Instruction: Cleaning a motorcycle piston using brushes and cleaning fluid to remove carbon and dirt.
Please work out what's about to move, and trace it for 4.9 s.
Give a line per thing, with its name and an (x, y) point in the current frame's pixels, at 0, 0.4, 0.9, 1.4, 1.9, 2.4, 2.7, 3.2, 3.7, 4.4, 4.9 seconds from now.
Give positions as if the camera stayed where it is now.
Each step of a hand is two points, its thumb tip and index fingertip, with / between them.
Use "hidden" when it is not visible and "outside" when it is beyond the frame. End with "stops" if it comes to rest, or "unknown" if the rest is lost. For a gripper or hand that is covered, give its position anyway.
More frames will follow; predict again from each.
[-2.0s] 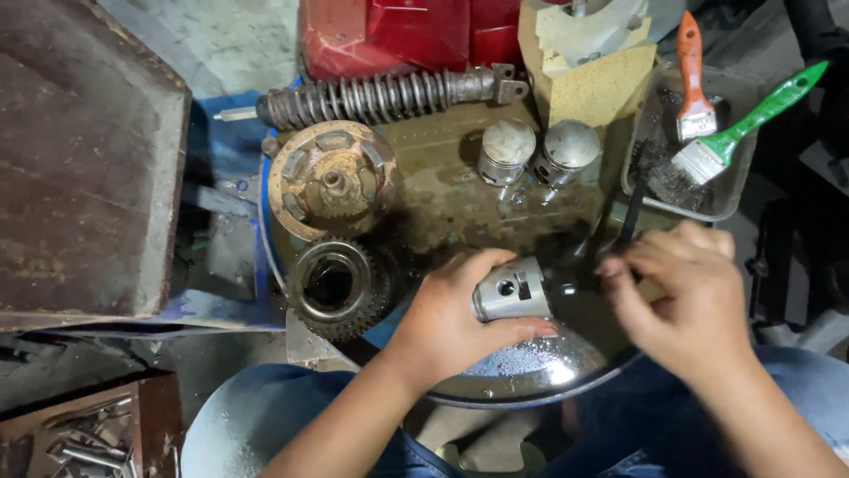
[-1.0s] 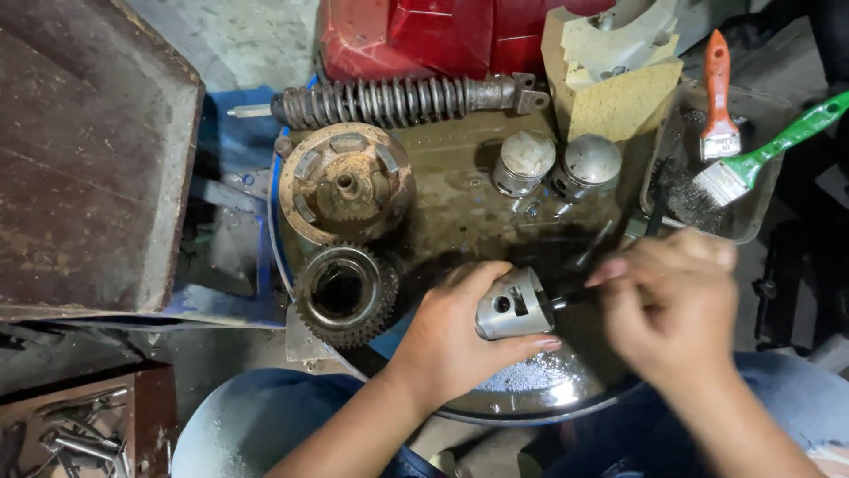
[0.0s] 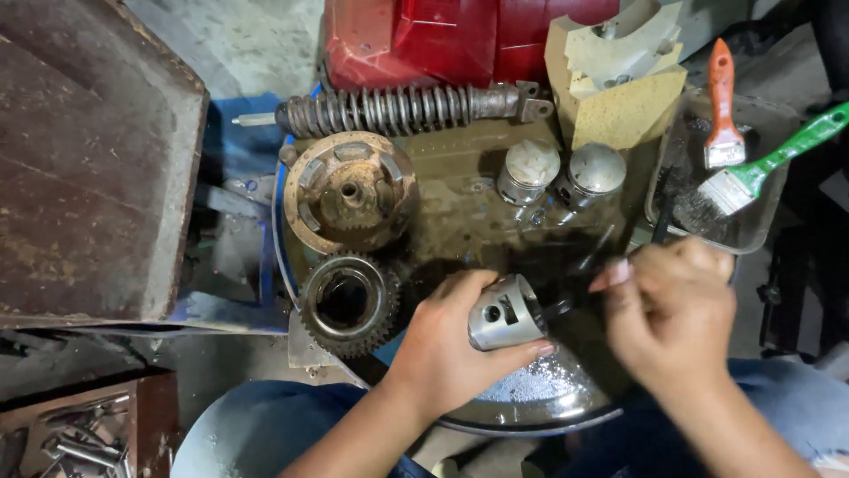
silver metal piston: (505, 315) (511, 320) (515, 324) (518, 330) (510, 320) (518, 327) (512, 319) (505, 320) (514, 321) (518, 324) (509, 324)
black curved scrub brush: (585, 296) (560, 312) (598, 309) (589, 336) (590, 314) (598, 313) (614, 298) (564, 321) (623, 297) (625, 297) (562, 336)
left hand: (546, 352)/(504, 283) (548, 354)/(515, 290) (551, 360)/(512, 291) (559, 372)/(520, 299) (551, 358)/(509, 292) (557, 367)/(519, 293) (552, 358)/(508, 288) (539, 353)/(503, 292) (552, 356)/(513, 286) (557, 360)/(519, 292) (543, 359)/(513, 300)
right hand: (616, 267)/(600, 296) (580, 309)/(569, 311) (649, 320)/(614, 313) (630, 387)/(594, 328) (654, 366)/(597, 312) (654, 336)/(595, 308) (687, 339)/(611, 290) (610, 366)/(561, 314) (696, 314)/(634, 282) (699, 333)/(629, 287) (577, 375)/(558, 321)

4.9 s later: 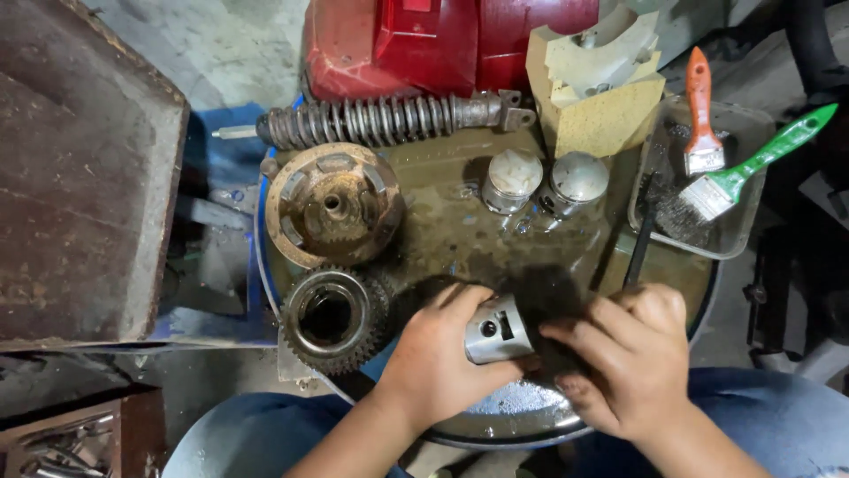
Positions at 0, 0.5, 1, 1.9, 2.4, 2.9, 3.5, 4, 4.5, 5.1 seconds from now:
silver metal piston: (497, 331) (499, 327) (500, 328) (496, 325) (497, 327) (493, 322) stops
black curved scrub brush: (550, 343) (590, 311) (575, 325) (588, 310) (589, 307) (550, 334) (595, 303) (569, 311) (554, 323) (548, 314)
left hand: (532, 366)/(501, 306) (540, 365)/(495, 294) (542, 368)/(500, 297) (538, 364)/(494, 291) (540, 364)/(500, 292) (529, 357)/(493, 294) (537, 359)/(493, 282) (537, 359)/(497, 288) (526, 353)/(489, 286) (528, 357)/(490, 288)
right hand: (566, 382)/(546, 327) (648, 332)/(597, 311) (616, 366)/(572, 316) (645, 357)/(592, 300) (644, 348)/(593, 299) (577, 383)/(550, 322) (659, 335)/(606, 295) (621, 325)/(570, 297) (541, 355)/(549, 312) (567, 333)/(565, 312)

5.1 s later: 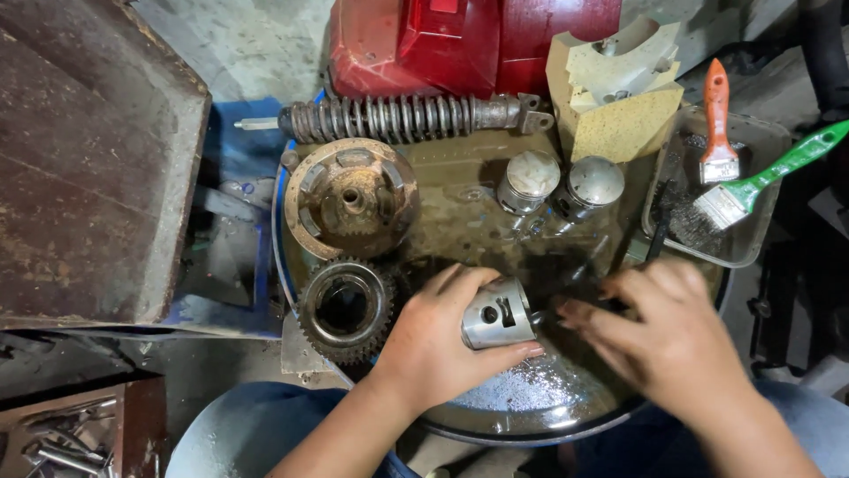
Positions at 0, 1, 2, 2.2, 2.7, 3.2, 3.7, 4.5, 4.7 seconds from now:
silver metal piston: (499, 315) (506, 324) (508, 331) (503, 323) (497, 320) (496, 316) (508, 328) (506, 327) (500, 317)
black curved scrub brush: (556, 313) (574, 294) (549, 316) (552, 325) (550, 331) (576, 312) (563, 322) (547, 325) (564, 315)
right hand: (574, 333)/(573, 311) (584, 317)/(583, 293) (551, 329)/(547, 317) (558, 333)/(563, 323) (557, 334)/(562, 322) (586, 311)/(601, 309) (568, 327)/(590, 320) (552, 335)/(558, 329) (575, 319)/(586, 313)

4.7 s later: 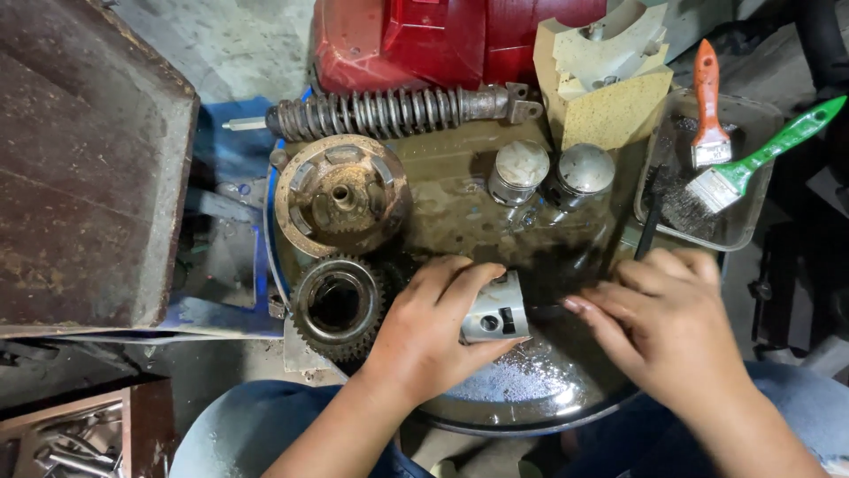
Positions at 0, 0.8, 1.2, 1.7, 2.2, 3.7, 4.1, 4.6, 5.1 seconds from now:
silver metal piston: (495, 309) (491, 303) (500, 313) (496, 309) (490, 306) (501, 319) (507, 324) (496, 313) (485, 305)
black curved scrub brush: (560, 305) (560, 307) (543, 301) (541, 307) (540, 313) (546, 315) (552, 317) (565, 305) (582, 286)
left hand: (517, 341)/(496, 270) (514, 335)/(490, 266) (529, 342)/(502, 273) (527, 337)/(498, 270) (520, 339)/(490, 268) (518, 345)/(505, 279) (526, 358)/(512, 286) (524, 347)/(501, 275) (515, 342)/(487, 267)
right hand: (570, 310)/(581, 303) (550, 331)/(546, 296) (557, 311)/(540, 288) (555, 319)/(543, 302) (561, 327)/(542, 308) (565, 323)/(545, 313) (565, 326)/(555, 318) (591, 323)/(568, 301) (610, 305)/(591, 285)

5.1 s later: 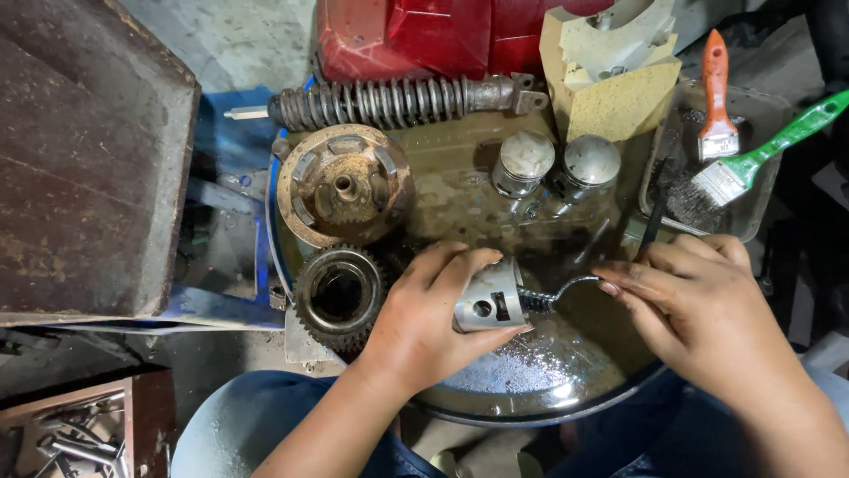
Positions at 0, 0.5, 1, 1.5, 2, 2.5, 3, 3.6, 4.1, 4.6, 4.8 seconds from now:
silver metal piston: (490, 296) (500, 301) (506, 312) (504, 307) (492, 262) (496, 226) (491, 256) (487, 362) (511, 221) (492, 228) (506, 254)
black curved scrub brush: (588, 279) (565, 288) (552, 307) (567, 304) (707, 199) (800, 136) outside (846, 130) (738, 225) (780, 197) (780, 197)
green-handled paintbrush: (760, 155) (760, 155) (760, 155) (760, 155) (760, 155) (760, 155) (760, 155) (760, 155) (760, 155) outside outside
left hand: (519, 333)/(492, 258) (530, 337)/(504, 263) (533, 342)/(511, 272) (531, 340)/(507, 270) (532, 301)/(496, 227) (534, 264)/(496, 195) (528, 301)/(506, 217) (516, 417)/(489, 414) (551, 273)/(537, 185) (529, 267)/(508, 191) (533, 303)/(520, 210)
right hand: (615, 298)/(596, 277) (587, 305)/(579, 294) (564, 322)/(552, 310) (583, 320)/(565, 303) (717, 224)/(696, 196) (761, 169)/(752, 139) (835, 140)/(831, 118) (803, 162)/(809, 152) (741, 170)/(751, 134) (746, 124)/(748, 128) (738, 78)/(765, 96)

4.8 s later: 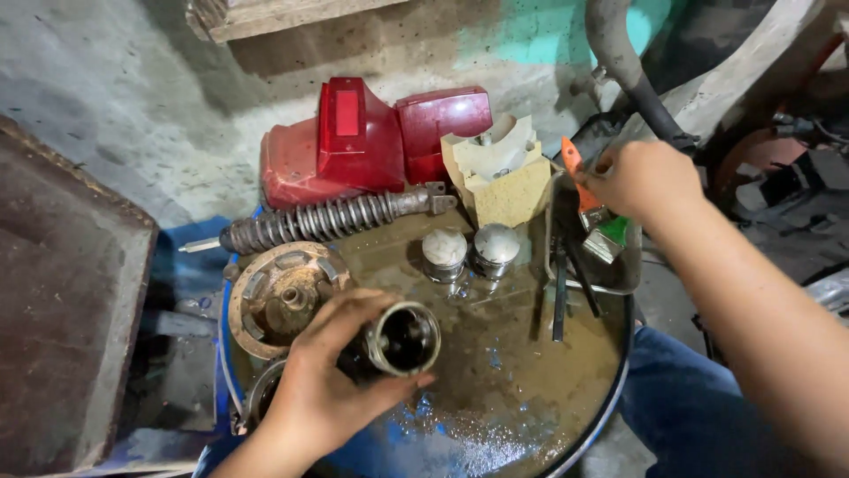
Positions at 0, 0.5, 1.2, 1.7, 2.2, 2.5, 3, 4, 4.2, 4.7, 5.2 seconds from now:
silver metal piston: (394, 341) (397, 345) (372, 346) (376, 346) (379, 348) (378, 349) (379, 348) (381, 350) (381, 351) (379, 353) (373, 350)
green-handled paintbrush: (614, 228) (610, 229) (612, 206) (580, 210) (591, 198) (603, 169) (571, 184) (571, 191) stops
orange-handled paintbrush: (581, 183) (581, 183) (581, 183) (581, 183) (581, 183) (581, 183) (581, 183) (573, 159) (596, 164) (619, 188) (616, 210)
left hand: (426, 380)/(398, 304) (431, 386)/(406, 310) (406, 391)/(376, 307) (409, 391)/(384, 311) (410, 392)/(387, 312) (412, 394)/(389, 316) (413, 394)/(390, 315) (413, 394)/(392, 314) (412, 394)/(393, 314) (412, 400)/(392, 318) (403, 392)/(382, 313)
right hand: (571, 174)/(598, 182) (565, 183)/(591, 185) (608, 153)/(624, 138) (572, 171)/(573, 161) (575, 166)/(600, 137) (594, 134)/(619, 104) (562, 155)/(572, 121) (580, 181)/(578, 168) (599, 163)/(596, 139) (618, 178)/(614, 166) (610, 209)/(606, 203)

